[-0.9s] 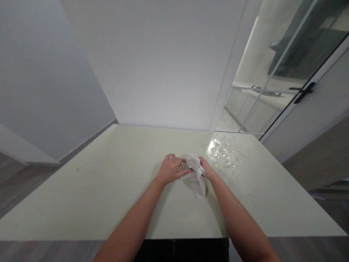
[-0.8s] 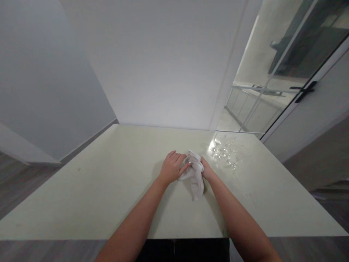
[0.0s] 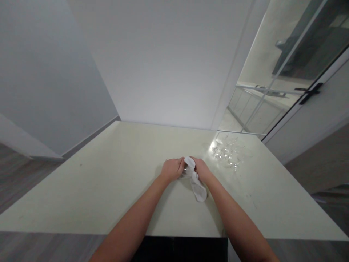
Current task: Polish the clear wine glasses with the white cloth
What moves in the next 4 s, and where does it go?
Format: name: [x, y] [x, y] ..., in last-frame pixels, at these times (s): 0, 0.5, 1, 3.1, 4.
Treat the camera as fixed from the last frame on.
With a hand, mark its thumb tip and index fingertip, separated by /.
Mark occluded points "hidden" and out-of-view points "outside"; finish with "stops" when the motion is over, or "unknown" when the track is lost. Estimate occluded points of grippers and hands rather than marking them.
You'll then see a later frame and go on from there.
clear wine glass: [185, 169] [184, 169] [179, 156] [182, 158] [179, 152]
white cloth: [195, 180] [193, 179] [187, 171] hidden [182, 169]
left hand: [186, 161]/[184, 164] [184, 160]/[183, 165] [179, 153]/[176, 150] [183, 156]/[183, 150] [176, 151]/[174, 142]
right hand: [191, 169]/[188, 167] [189, 167]/[188, 166] [186, 162]/[183, 159] unknown

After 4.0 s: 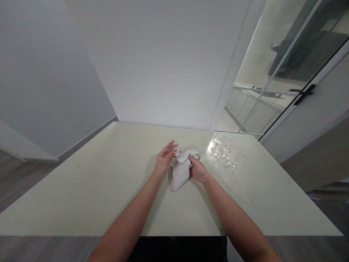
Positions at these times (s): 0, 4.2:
clear wine glass: [178, 152] [193, 154]
left hand: [176, 152]/[173, 143] [198, 159]/[196, 150]

